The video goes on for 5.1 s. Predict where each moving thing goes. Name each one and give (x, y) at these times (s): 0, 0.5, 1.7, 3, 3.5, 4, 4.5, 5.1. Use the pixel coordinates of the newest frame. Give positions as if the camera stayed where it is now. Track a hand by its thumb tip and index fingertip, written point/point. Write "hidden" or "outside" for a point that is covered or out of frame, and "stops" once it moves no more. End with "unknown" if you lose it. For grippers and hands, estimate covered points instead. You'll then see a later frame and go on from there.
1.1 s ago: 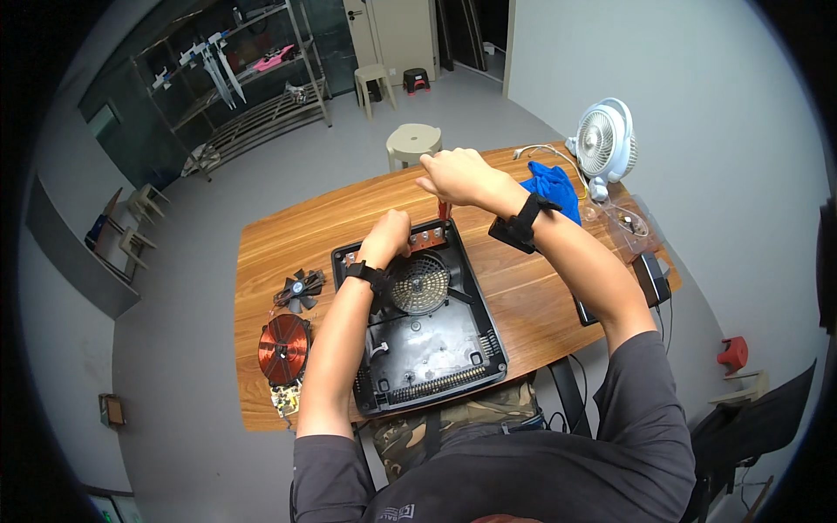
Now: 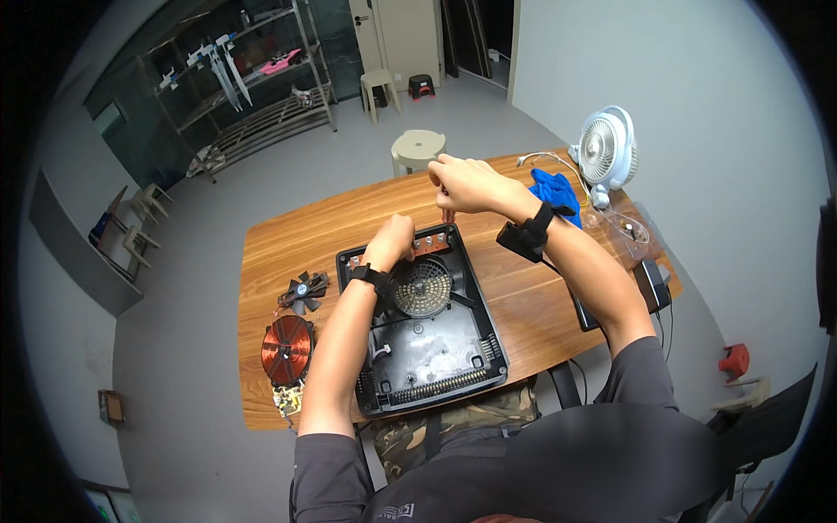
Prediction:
red-handled screwdriver: (447, 209) (445, 210) (453, 210) (448, 208) (428, 208) (411, 211) (400, 205) (430, 201)
left hand: (404, 259)/(406, 245) (404, 258)/(406, 244) (405, 259)/(405, 245) (405, 259)/(406, 244) (408, 258)/(408, 241) (405, 250)/(401, 251) (374, 246)/(374, 243) (311, 262)/(310, 258)
right hand: (431, 197)/(442, 183) (435, 199)/(440, 184) (445, 192)/(451, 176) (442, 194)/(448, 173) (425, 191)/(434, 168) (407, 193)/(416, 171) (402, 182)/(414, 165) (430, 183)/(440, 167)

